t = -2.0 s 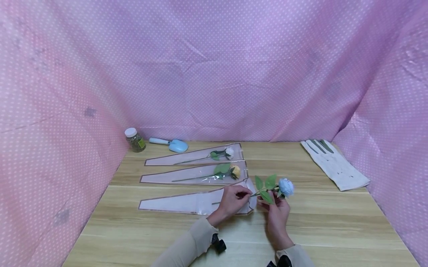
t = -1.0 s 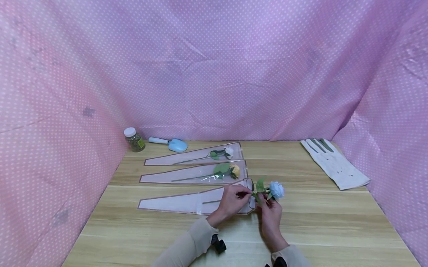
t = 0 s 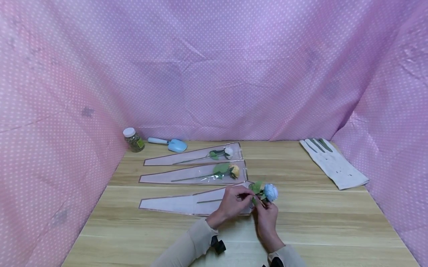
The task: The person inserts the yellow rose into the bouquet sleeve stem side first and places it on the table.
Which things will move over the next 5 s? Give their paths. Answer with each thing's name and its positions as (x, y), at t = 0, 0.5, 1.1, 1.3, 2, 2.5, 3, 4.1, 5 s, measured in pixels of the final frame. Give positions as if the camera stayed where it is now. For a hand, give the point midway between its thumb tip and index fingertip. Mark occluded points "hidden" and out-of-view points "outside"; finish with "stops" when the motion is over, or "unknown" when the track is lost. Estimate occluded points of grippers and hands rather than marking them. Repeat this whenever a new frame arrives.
light blue rose: (255, 193) (254, 193) (256, 192) (257, 192) (258, 191) (255, 190) (252, 190) (248, 192) (247, 193)
left hand: (253, 197) (241, 188) (241, 201) (241, 200) stops
right hand: (254, 197) (255, 195) (256, 195) (257, 195) (269, 187) (275, 185) (273, 183) (267, 183) (267, 185)

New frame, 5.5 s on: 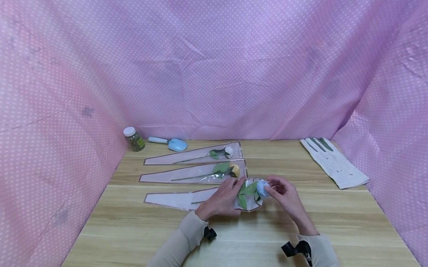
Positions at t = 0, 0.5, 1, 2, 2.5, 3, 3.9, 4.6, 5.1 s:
light blue rose: (246, 193) (244, 194) (242, 195) (240, 196) (237, 196) (235, 198) (229, 199) stops
clear bouquet sleeve: (203, 199) (203, 199) (202, 199) (201, 198) (201, 198) (200, 197) (194, 197) stops
left hand: (243, 196) (243, 196) (243, 196) (242, 194) (241, 194) (240, 194) (233, 197) stops
right hand: (266, 185) (263, 186) (262, 191) (258, 190) (257, 190) (254, 193) (245, 205) (250, 205) (249, 207)

